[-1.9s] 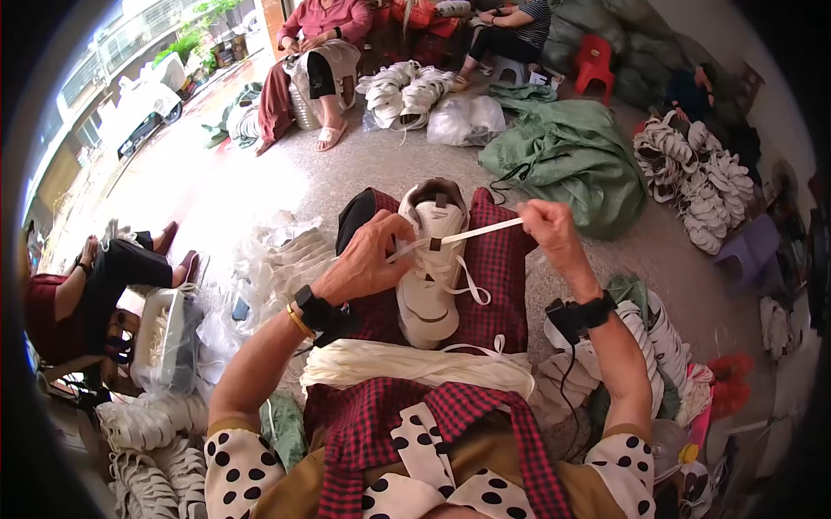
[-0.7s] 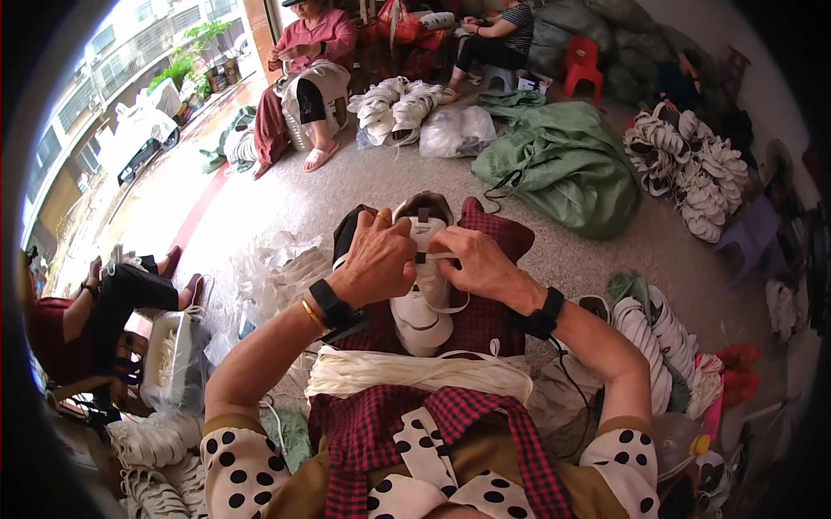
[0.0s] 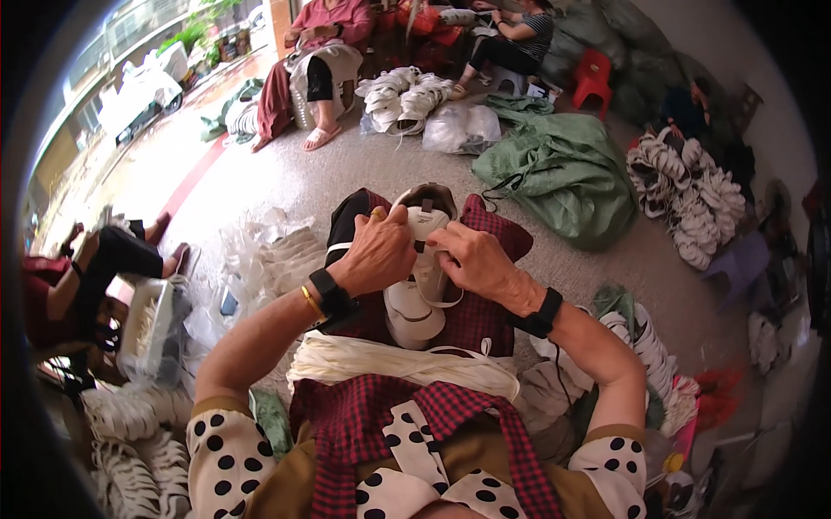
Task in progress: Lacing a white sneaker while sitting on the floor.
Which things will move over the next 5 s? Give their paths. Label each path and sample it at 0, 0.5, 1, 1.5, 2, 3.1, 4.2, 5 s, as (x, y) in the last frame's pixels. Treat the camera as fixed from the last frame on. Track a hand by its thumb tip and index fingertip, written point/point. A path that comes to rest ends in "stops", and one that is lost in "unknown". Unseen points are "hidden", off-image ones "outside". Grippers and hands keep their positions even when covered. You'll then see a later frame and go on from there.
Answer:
left hand: (405, 251)/(396, 250) (410, 250)/(403, 254) (405, 237)/(409, 219) (278, 190)/(268, 199) (329, 219)/(334, 209) (399, 247)/(404, 234) (401, 249)/(409, 240) (388, 242)/(382, 243)
right hand: (441, 254)/(435, 243) (452, 247)/(454, 255) (455, 237)/(461, 239) (443, 231)/(447, 233) (455, 243)/(455, 236) (446, 264)/(439, 251) (439, 255)/(439, 246) (444, 243)/(447, 239)

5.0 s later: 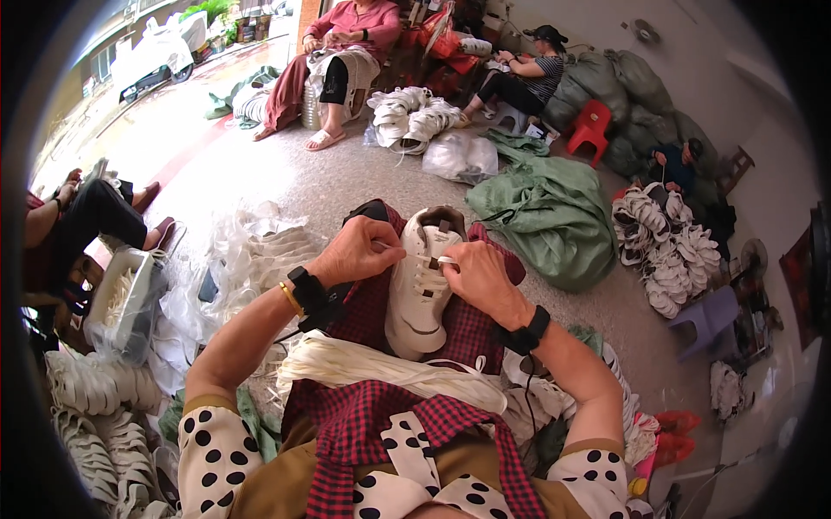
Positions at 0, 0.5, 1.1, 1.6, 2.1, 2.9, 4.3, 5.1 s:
left hand: (401, 252)/(393, 252) (379, 238)/(370, 240) (425, 244)/(427, 223) (419, 242)/(411, 227) (395, 256)/(400, 239) (192, 172)/(198, 166) (396, 254)/(400, 252) (398, 251)/(404, 245)
right hand: (449, 262)/(452, 259) (456, 274)/(456, 266) (445, 237)/(454, 238) (465, 247)/(470, 242) (460, 281)/(466, 258) (620, 289)/(618, 289) (458, 268)/(459, 267) (453, 266)/(457, 263)

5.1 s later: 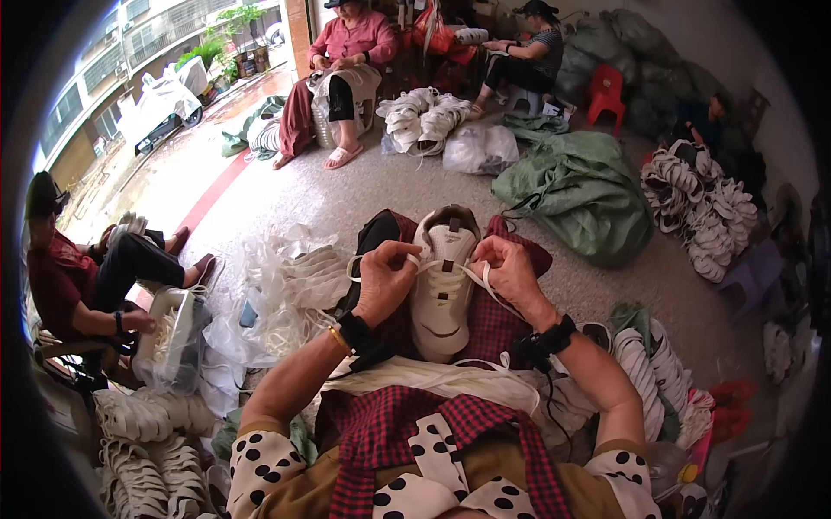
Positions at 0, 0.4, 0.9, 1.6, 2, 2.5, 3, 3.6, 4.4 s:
left hand: (413, 258)/(418, 251) (417, 257)/(423, 253) (415, 254)/(437, 246) (431, 251)/(420, 250) (434, 253)/(427, 250) (475, 214)/(472, 233) (326, 187)/(332, 190) (420, 278)/(417, 266) (398, 242)/(398, 238)
right hand: (471, 264)/(476, 261) (470, 264)/(474, 259) (488, 255)/(476, 245) (479, 251)/(472, 264) (461, 241)/(468, 247) (476, 178)/(467, 188) (558, 209)/(540, 216) (487, 283)/(489, 271) (478, 277)/(472, 281)

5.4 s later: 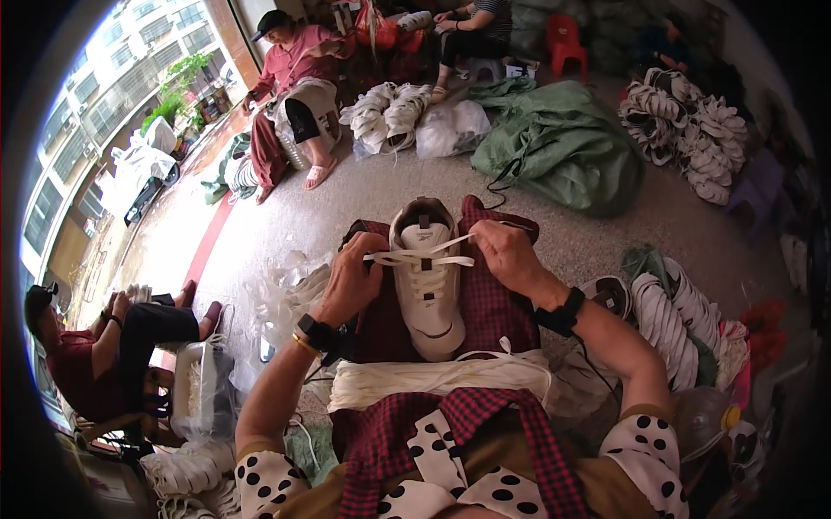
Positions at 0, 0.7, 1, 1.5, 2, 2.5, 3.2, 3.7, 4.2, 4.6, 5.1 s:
left hand: (378, 261)/(384, 244) (341, 250)/(347, 240) (320, 227)/(327, 215) (388, 179)/(398, 161) (300, 249)/(306, 232) (305, 274)/(308, 260) (401, 228)/(409, 223) (432, 246)/(439, 241) (436, 244)/(443, 240) (368, 219)/(366, 222) (380, 240)/(379, 242)
right hand: (476, 240)/(476, 240) (501, 231)/(500, 226) (547, 192)/(535, 184) (445, 245)/(448, 237) (478, 235)/(478, 224) (567, 217)/(565, 214) (469, 235)/(474, 233) (467, 250)/(468, 245) (460, 243)/(457, 236) (463, 242)/(464, 238) (466, 245)/(470, 241)

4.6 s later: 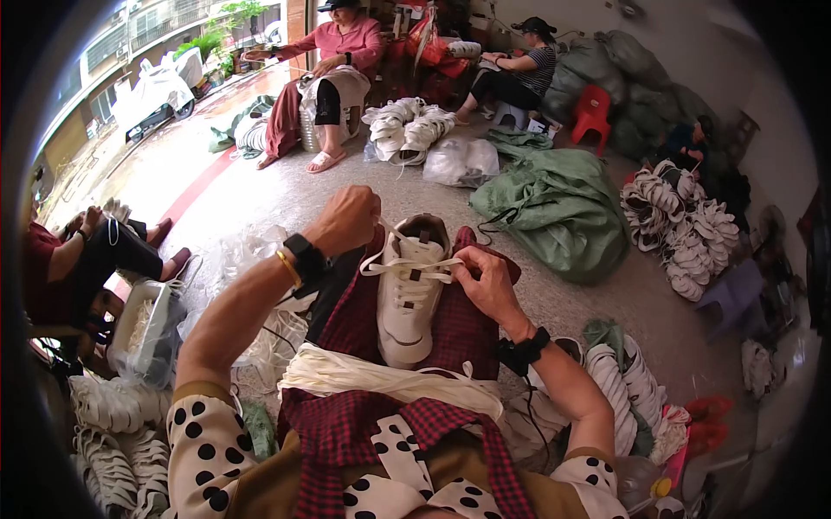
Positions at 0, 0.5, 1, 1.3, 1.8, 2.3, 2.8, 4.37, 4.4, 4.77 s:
white sneaker: (412, 292) (412, 292) (412, 292) (412, 292) (412, 292) (412, 292) (412, 292) (395, 305) (396, 304) (409, 297)
white sneaker: hidden hidden hidden hidden hidden hidden hidden (448, 275) (452, 272) (475, 294)
left hand: (371, 216)/(368, 218) (376, 239)/(374, 241) (379, 244)/(386, 240) (389, 251)/(390, 247) (390, 260)/(390, 256) (388, 255)/(388, 254) (372, 238)/(377, 232) (393, 217)/(399, 212) (398, 218)/(403, 214) (424, 218)/(416, 219)
right hand: (453, 264)/(454, 261) (455, 268)/(459, 265) (445, 249)/(429, 247) (424, 235)/(412, 219) (414, 257)/(406, 240) (414, 260)/(407, 242) (445, 243)/(449, 242) (472, 193)/(472, 219) (476, 190)/(477, 218) (511, 232)/(523, 256)

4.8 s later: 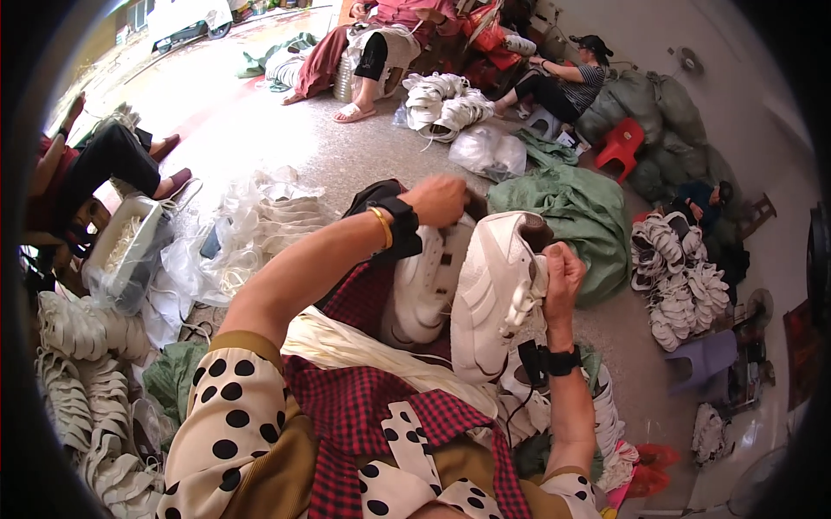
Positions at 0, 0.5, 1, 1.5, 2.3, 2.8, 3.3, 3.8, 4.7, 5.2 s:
white sneaker: (495, 293) (498, 264) hidden hidden hidden hidden hidden hidden hidden hidden
unlaced white sneaker: hidden (223, 99) (410, 238) (429, 269) (430, 274) (430, 274) (426, 277) (430, 275) (441, 266) (441, 266)
flat white shoelace: hidden hidden hidden hidden hidden hidden hidden hidden (440, 352) (519, 287)
left hand: (456, 201)/(446, 199) (225, 115)/(241, 102) (410, 143)/(413, 137) (446, 195)/(437, 184) (445, 241)/(433, 216) (440, 238)/(426, 213) (440, 240)/(423, 217) (435, 234)/(420, 209) (421, 333)/(427, 332) (471, 284)/(458, 312)
right hand: (548, 243)/(550, 268) (574, 218)/(559, 227) (446, 232)/(447, 227) (451, 271)/(461, 228) (458, 251)/(468, 229) (454, 249)/(460, 237) (454, 255)/(468, 247) (466, 254)/(474, 247) (461, 361)/(465, 361) (566, 285)/(557, 309)

